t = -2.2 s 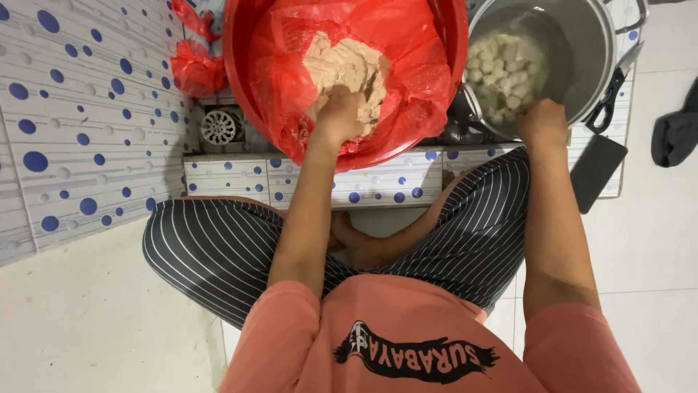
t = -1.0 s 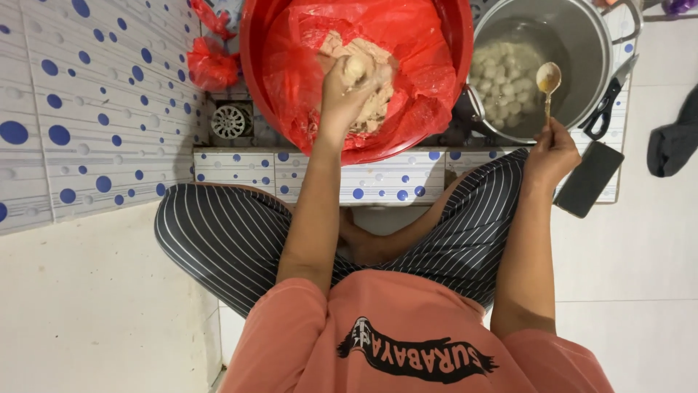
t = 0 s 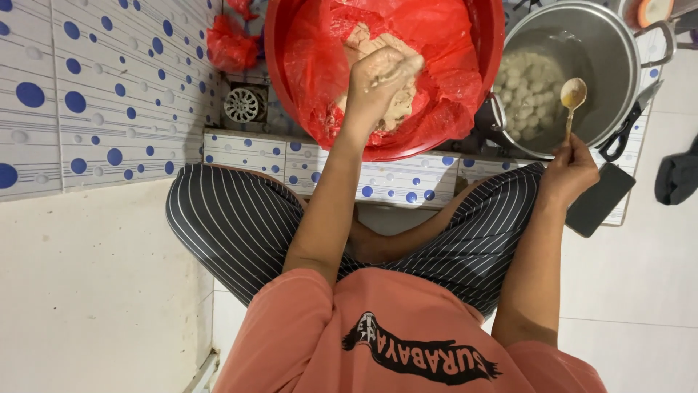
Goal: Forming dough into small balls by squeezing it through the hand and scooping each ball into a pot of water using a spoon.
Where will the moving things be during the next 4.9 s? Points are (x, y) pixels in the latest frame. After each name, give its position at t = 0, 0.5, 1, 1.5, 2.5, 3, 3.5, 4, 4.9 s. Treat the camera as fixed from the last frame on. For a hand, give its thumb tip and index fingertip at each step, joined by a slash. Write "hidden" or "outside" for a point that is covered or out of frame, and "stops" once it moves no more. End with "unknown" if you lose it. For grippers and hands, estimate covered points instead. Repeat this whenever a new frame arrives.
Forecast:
yellow-handled spoon: (570, 110) (572, 110) (500, 60) (415, 76) (552, 110) (599, 108) (599, 113) (604, 114) (595, 112)
small dough ball: (384, 70) (394, 67) (401, 73) (394, 73) hidden hidden hidden hidden hidden
left hand: (420, 65)/(412, 68) (429, 80)/(415, 73) (436, 85)/(419, 65) (419, 87)/(416, 77) (387, 97)/(388, 92) (355, 104)/(370, 88) (372, 115)/(368, 108) (403, 94)/(395, 92) (412, 79)/(410, 82)
right hand: (570, 143)/(567, 132) (570, 142)/(567, 133) (524, 109)/(516, 89) (452, 112)/(440, 96) (556, 117)/(552, 110) (585, 147)/(591, 129) (582, 149)/(586, 139) (586, 150)/(590, 140) (581, 148)/(584, 138)

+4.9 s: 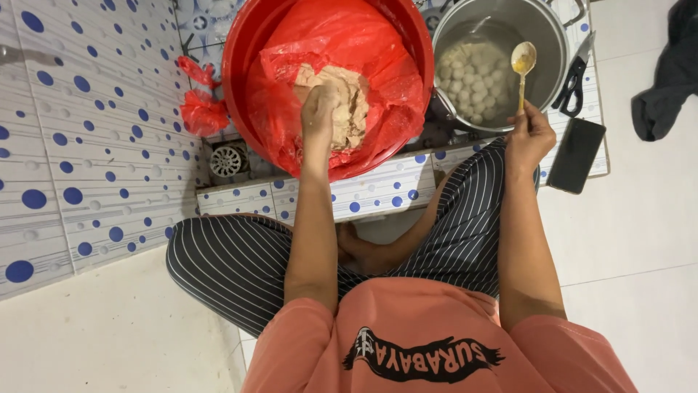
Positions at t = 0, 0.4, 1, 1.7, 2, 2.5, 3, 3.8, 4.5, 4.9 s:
yellow-handled spoon: (522, 75) (522, 75) (521, 75) (519, 75) (518, 75) (428, 62) (345, 85) (452, 70) (505, 57) (500, 82)
small dough ball: hidden (330, 102) (330, 100) (324, 99) (332, 98) (322, 99) (331, 97) (437, 53) hidden hidden
left hand: (340, 95)/(340, 98) (362, 99)/(347, 91) (353, 94)/(346, 91) (346, 86)/(345, 100) (357, 105)/(345, 97) (349, 92)/(341, 102) (361, 102)/(351, 92) (346, 112)/(340, 96) (333, 132)/(330, 123) (324, 90)/(315, 88)
right hand: (523, 111)/(522, 101) (522, 111)/(522, 100) (522, 110)/(521, 97) (520, 108)/(518, 98) (518, 108)/(516, 99) (457, 101)/(451, 86) (393, 111)/(374, 99) (472, 88)/(470, 85) (519, 88)/(511, 75) (507, 115)/(505, 104)

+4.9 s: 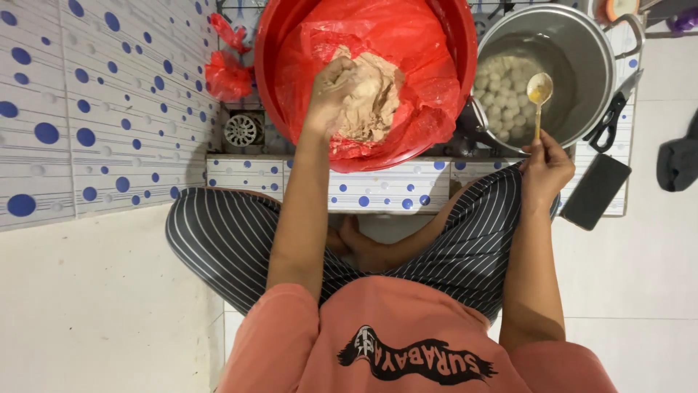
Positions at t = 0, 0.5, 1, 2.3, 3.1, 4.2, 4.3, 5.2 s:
yellow-handled spoon: (539, 105) (536, 103) (540, 101) (537, 101) (529, 93) (394, 113) (408, 108) (533, 102)
small dough ball: hidden (353, 83) (367, 84) (372, 76) (366, 81) (380, 101) (395, 96) hidden
left hand: (361, 79)/(353, 75) (383, 85)/(371, 70) (390, 74)/(388, 86) (406, 80)/(389, 86) (381, 66)/(390, 67) (384, 111)/(380, 101) (381, 113)/(381, 104) (367, 119)/(367, 90)
right hand: (538, 139)/(539, 128) (534, 137)/(537, 127) (537, 136)/(539, 123) (535, 136)/(537, 125) (531, 131)/(533, 119) (420, 135)/(414, 128) (437, 135)/(431, 126) (543, 114)/(539, 107)

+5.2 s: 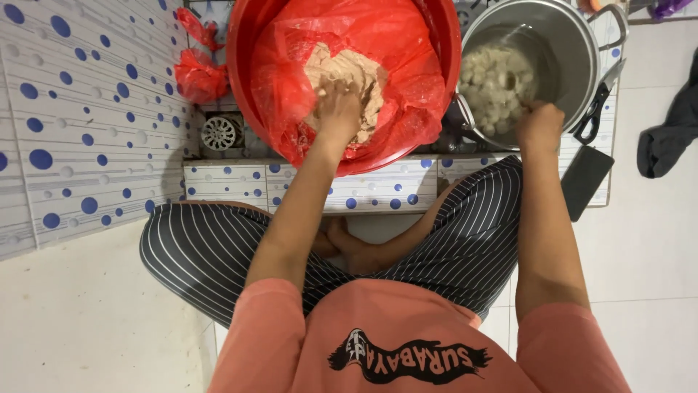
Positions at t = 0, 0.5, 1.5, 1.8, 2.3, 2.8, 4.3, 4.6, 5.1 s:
yellow-handled spoon: (519, 98) (536, 107) (543, 103) (545, 103) (544, 104) (543, 104) (390, 92) (377, 97) (378, 122)
small dough ball: hidden hidden hidden (343, 96) (340, 102) (347, 99) (352, 103) (349, 102) (362, 111)
left hand: (352, 121)/(351, 92) (343, 143)/(334, 125) (362, 94)/(345, 91) (377, 109)/(357, 96) (379, 108)/(363, 106) (377, 107)/(361, 83) (384, 112)/(366, 89) (380, 109)/(370, 110) (365, 120)/(364, 107)
right hand: (530, 110)/(526, 104) (539, 140)/(538, 131) (541, 137)/(542, 129) (543, 138)/(543, 129) (544, 138)/(543, 129) (540, 135)/(539, 124) (432, 132)/(418, 120) (418, 136)/(406, 125) (409, 149)/(401, 141)

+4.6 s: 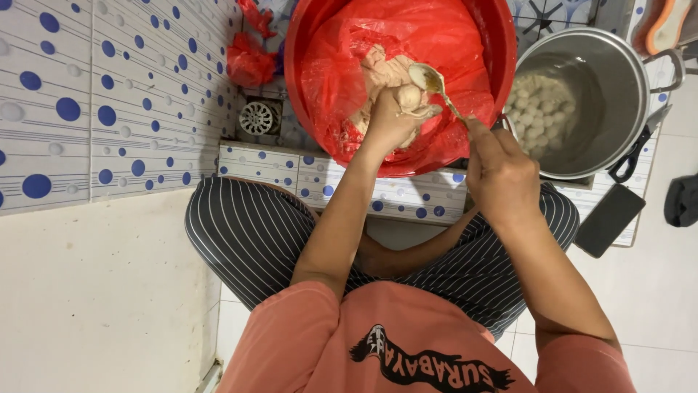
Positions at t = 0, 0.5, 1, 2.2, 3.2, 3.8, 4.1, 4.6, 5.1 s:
yellow-handled spoon: (442, 94) (432, 121) (548, 119) (452, 147) (590, 134) (593, 137) (593, 136) (567, 113) (444, 106)
small dough ball: (409, 96) (418, 107) (538, 103) hidden hidden hidden hidden hidden hidden
left hand: (438, 107)/(428, 107) (411, 119)/(411, 106) (406, 106)/(403, 106) (420, 99)/(423, 100) (435, 112)/(425, 100) (447, 99)/(431, 115) (444, 111)/(432, 109) (454, 110)/(443, 103) (442, 117)/(431, 114)
right hand: (476, 137)/(467, 124) (459, 151)/(452, 142) (559, 137)/(556, 131) (477, 173)/(470, 167) (580, 167)/(582, 158) (585, 169)/(584, 158) (584, 169)/(583, 159) (565, 155)/(567, 142) (478, 149)/(470, 135)

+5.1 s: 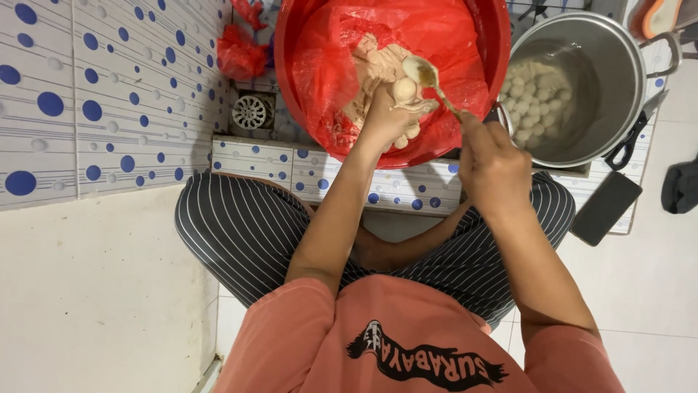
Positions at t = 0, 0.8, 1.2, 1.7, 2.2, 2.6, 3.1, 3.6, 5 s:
yellow-handled spoon: (435, 88) (537, 102) (567, 84) (435, 144) (468, 137) (606, 116) (584, 119) (582, 118) (586, 101)
small dough ball: (405, 90) (526, 82) hidden hidden hidden hidden hidden hidden hidden
left hand: (434, 102)/(423, 99) (398, 102)/(398, 100) (420, 95)/(402, 100) (448, 108)/(442, 102) (409, 90)/(397, 86) (410, 79)/(400, 70) (422, 106)/(408, 82) (427, 87)/(418, 91) (433, 82)/(425, 98)
right hand: (470, 132)/(461, 118) (550, 127)/(548, 121) (566, 118)/(568, 111) (465, 161)/(455, 154) (495, 163)/(488, 156) (596, 155)/(598, 143) (577, 153)/(576, 145) (577, 153)/(576, 143) (581, 143)/(582, 129)

